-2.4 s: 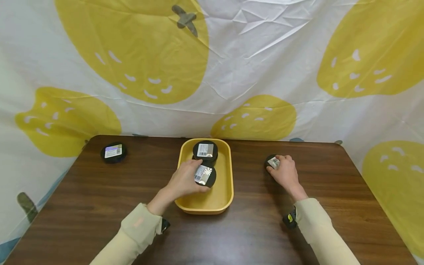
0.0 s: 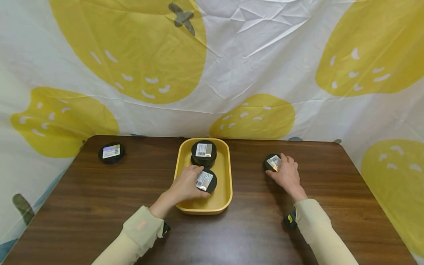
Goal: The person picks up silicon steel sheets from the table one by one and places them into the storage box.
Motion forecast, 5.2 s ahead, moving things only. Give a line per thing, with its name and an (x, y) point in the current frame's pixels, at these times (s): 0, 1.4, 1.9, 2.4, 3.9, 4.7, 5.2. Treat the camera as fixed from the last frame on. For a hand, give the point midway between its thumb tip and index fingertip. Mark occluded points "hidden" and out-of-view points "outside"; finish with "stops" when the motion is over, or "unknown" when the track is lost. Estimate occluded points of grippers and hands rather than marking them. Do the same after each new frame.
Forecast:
black round disc with label: (205, 181) (206, 186) (206, 188) stops
black round disc with label: (274, 163) (274, 163) (274, 163) (273, 163) (273, 163) (269, 160) (266, 159)
left hand: (203, 177) (205, 183) stops

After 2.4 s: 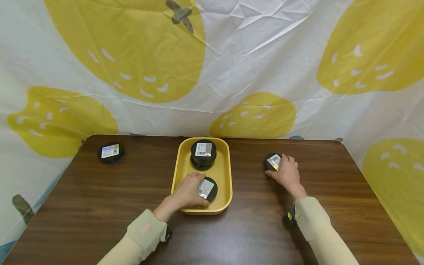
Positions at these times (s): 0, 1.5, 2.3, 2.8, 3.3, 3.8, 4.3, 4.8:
black round disc with label: (274, 162) (273, 162) (269, 159) (267, 158) (261, 157) (254, 158) (246, 160) (238, 162)
left hand: (205, 185) (203, 186) (204, 186) (204, 186) (203, 181) (200, 178) (197, 174) (190, 167)
right hand: (268, 160) (266, 161) (263, 157) (260, 156) (255, 156) (248, 156) (240, 157) (232, 159)

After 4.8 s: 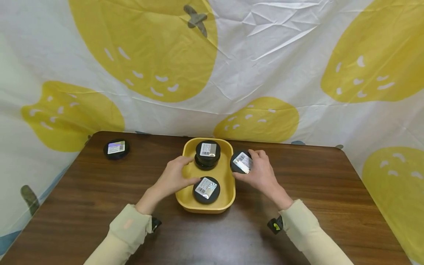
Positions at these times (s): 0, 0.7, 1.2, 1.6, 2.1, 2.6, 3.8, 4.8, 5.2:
black round disc with label: (242, 163) (233, 164) (229, 164) (223, 166) (219, 168) (214, 171) (209, 174) (206, 176) (205, 176)
left hand: (195, 166) (188, 163) (183, 162) (177, 163) (173, 162) unknown
right hand: (236, 160) (228, 161) (224, 161) (217, 163) (213, 166) (209, 168) (203, 171) (201, 173) (201, 174)

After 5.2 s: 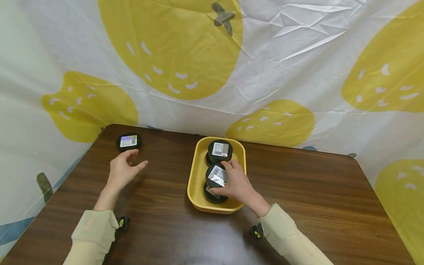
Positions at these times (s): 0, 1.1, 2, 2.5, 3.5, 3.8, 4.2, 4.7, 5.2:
left hand: (144, 154) (139, 153) (133, 151) (130, 146) (125, 144) (126, 143) (126, 142) (127, 141) (131, 143)

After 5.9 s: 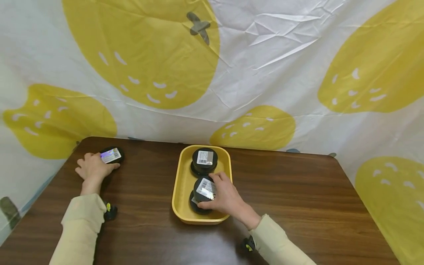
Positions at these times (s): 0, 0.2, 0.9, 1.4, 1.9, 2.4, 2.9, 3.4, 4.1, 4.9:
black round disc with label: (111, 156) (110, 154) (114, 154) (118, 155) (124, 156) (127, 163) (124, 168) (122, 160) (124, 158) (124, 156)
left hand: (113, 159) (113, 158) (115, 160) (121, 155) (124, 156) (132, 160) (132, 164) (131, 157) (131, 154) (132, 152)

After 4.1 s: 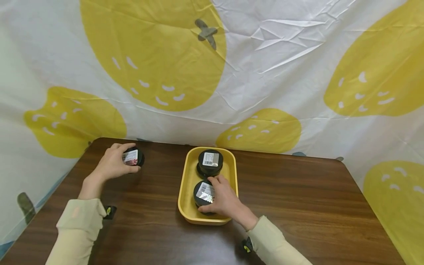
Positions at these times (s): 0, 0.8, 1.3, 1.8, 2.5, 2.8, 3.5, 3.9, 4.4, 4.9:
black round disc with label: (132, 158) (133, 156) (134, 155) (136, 154) (144, 155) (150, 155) (165, 157) (176, 160) (184, 162) (193, 166)
left hand: (140, 154) (141, 153) (141, 152) (143, 152) (151, 152) (157, 152) (172, 154) (181, 156) (189, 159) (197, 163)
right hand: (202, 189) (202, 190) (202, 190) (202, 190) (215, 171) (225, 169) (232, 172) stops

